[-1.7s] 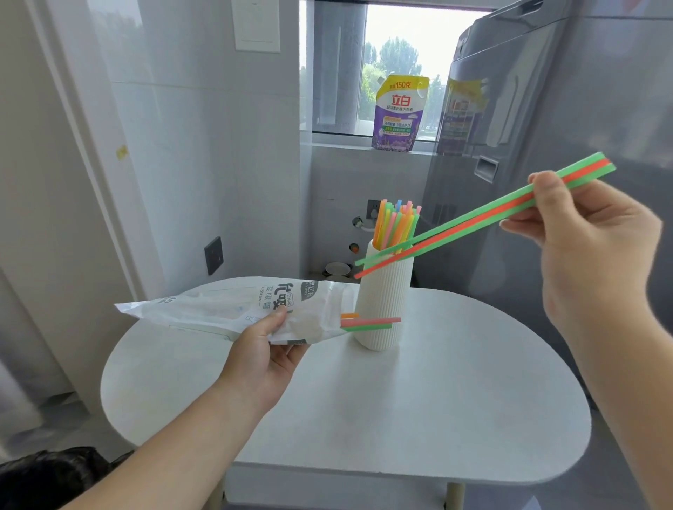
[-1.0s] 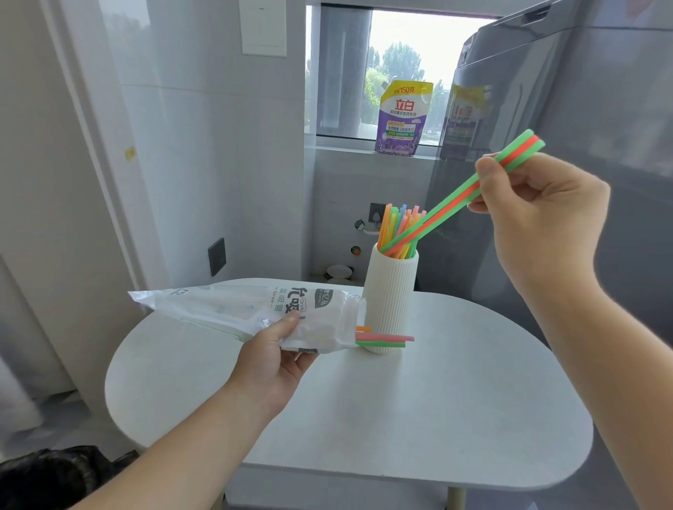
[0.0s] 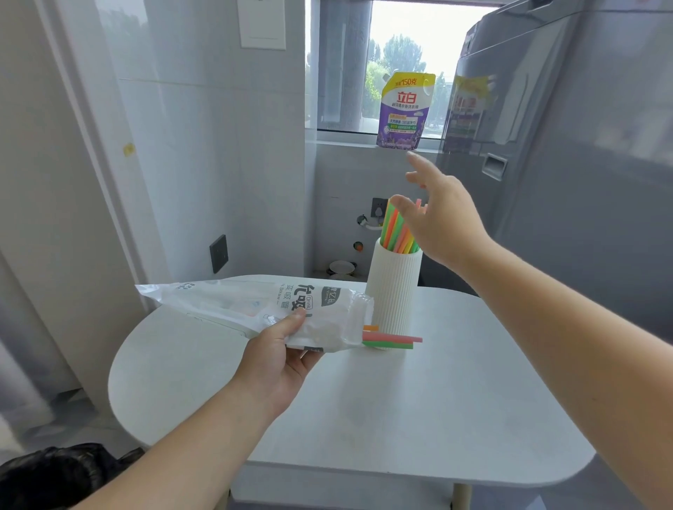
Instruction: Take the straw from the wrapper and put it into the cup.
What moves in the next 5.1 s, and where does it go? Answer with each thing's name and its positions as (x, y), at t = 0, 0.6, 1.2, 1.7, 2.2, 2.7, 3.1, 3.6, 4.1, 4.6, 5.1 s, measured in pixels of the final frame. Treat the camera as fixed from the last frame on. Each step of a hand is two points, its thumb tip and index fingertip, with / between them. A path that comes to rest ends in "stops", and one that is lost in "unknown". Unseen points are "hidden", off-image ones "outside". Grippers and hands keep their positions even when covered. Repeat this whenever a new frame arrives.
white plastic straw wrapper: (265, 310) (265, 308) (263, 288) (260, 288) (255, 292) (255, 294) (256, 294) (263, 295) (253, 304) (246, 304) (236, 312)
bunch of pink and green straws: (376, 338) (379, 340) (307, 323) (310, 318) (337, 317) (342, 314) (350, 314) (362, 315) (390, 308) (425, 290) (493, 228)
orange straw: (369, 327) (371, 329) (302, 312) (315, 314) (342, 309) (348, 310) (350, 306) (360, 308) (385, 304) (414, 284) (466, 227)
left hand: (310, 312)/(307, 296) (311, 311)/(310, 297) (328, 311)/(324, 287) (329, 315)/(324, 290) (314, 307)/(312, 288) (315, 311)/(312, 294) (316, 309)/(312, 292) (322, 311)/(317, 293) (311, 302)/(309, 289) (302, 300)/(297, 287) (287, 297)/(283, 291)
right hand: (394, 192)/(409, 152) (414, 281)/(408, 304) (391, 333)/(381, 349) (389, 344)/(382, 342) (412, 330)/(411, 331) (420, 310)/(418, 315) (416, 306)/(406, 316) (401, 310)/(396, 314) (418, 291)/(411, 295) (447, 272)/(431, 274) (518, 204)/(505, 209)

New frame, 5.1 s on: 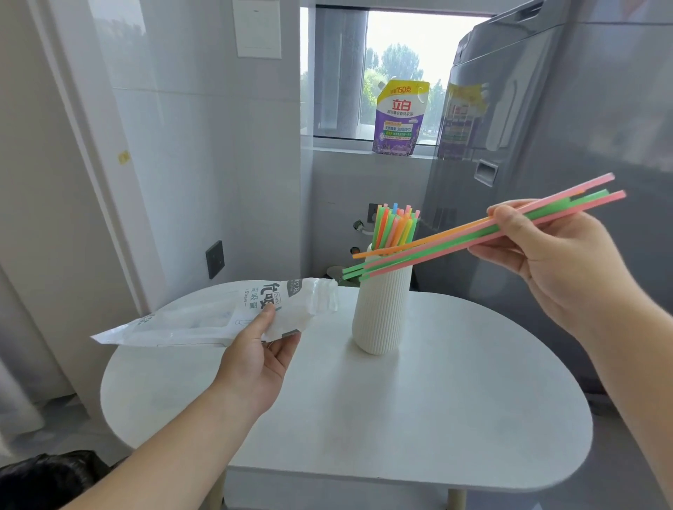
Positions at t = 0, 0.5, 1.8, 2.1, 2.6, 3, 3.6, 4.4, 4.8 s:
white plastic straw wrapper: (227, 317) (242, 312) (244, 311) stops
bunch of pink and green straws: (478, 233) (508, 179) (454, 161) (448, 161) (442, 156) (437, 159) (427, 160) (419, 159) (418, 165)
orange straw: (452, 232) (475, 187) (438, 170) (435, 168) (433, 162) (427, 163) (415, 165) (408, 164) (407, 166)
left hand: (278, 302)/(275, 296) (291, 307)/(286, 296) (297, 308)/(291, 296) stops
right hand: (502, 210)/(490, 214) (505, 160)/(495, 161) (450, 135)/(445, 134) (446, 135)/(443, 138) (443, 127)/(441, 135) (434, 134)/(433, 143) (422, 137)/(420, 146) (416, 136)/(418, 139) (414, 140)/(414, 143)

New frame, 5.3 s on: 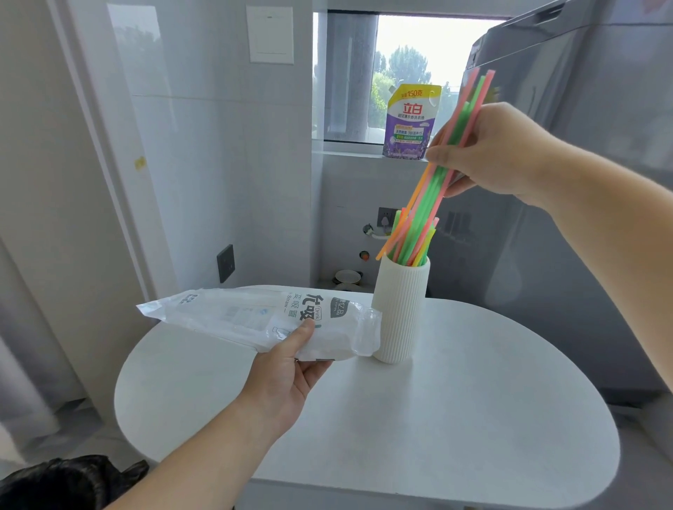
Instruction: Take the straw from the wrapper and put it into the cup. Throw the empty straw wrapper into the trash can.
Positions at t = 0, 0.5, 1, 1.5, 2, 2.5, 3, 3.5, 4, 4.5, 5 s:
white plastic straw wrapper: (265, 320) (267, 320) (269, 321) (268, 320) (268, 321) (268, 321) (268, 320) (271, 321) (271, 321) (272, 320) (289, 321)
bunch of pink and green straws: (437, 179) (427, 208) (420, 232) (415, 237) stops
orange straw: (425, 178) (415, 207) (403, 236) (403, 215) (454, 144) (465, 139) (455, 157) (436, 192) (412, 228) hidden hidden
left hand: (316, 322)/(310, 305) (318, 322)/(313, 307) (319, 322)/(315, 307) (319, 322)/(314, 306) (319, 322)/(314, 306) (319, 323)/(314, 307) (319, 322)/(315, 307) (320, 324)/(317, 308) (321, 323)/(318, 308) (323, 324)/(320, 308) (334, 349)/(340, 331)
right hand: (432, 150)/(433, 152) (422, 185)/(424, 187) (399, 219)/(409, 217) (404, 192)/(415, 194) (458, 115)/(461, 130) (465, 110)/(471, 125) (456, 128)/(464, 141) (430, 173)/(445, 138) (416, 172)/(421, 164) (388, 228)/(394, 207) (403, 293)/(401, 318)

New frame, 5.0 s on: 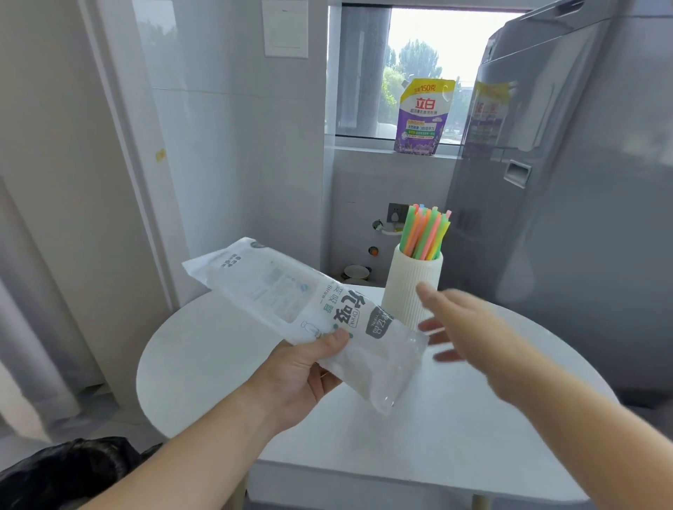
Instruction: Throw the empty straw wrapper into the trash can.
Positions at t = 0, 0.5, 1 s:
white plastic straw wrapper: (307, 312) (282, 372) (90, 503)
left hand: (351, 340)/(357, 322) (257, 365)/(277, 375) (48, 499)/(95, 487)
right hand: (420, 286)/(417, 312) (341, 386)/(347, 402) (161, 492)/outside

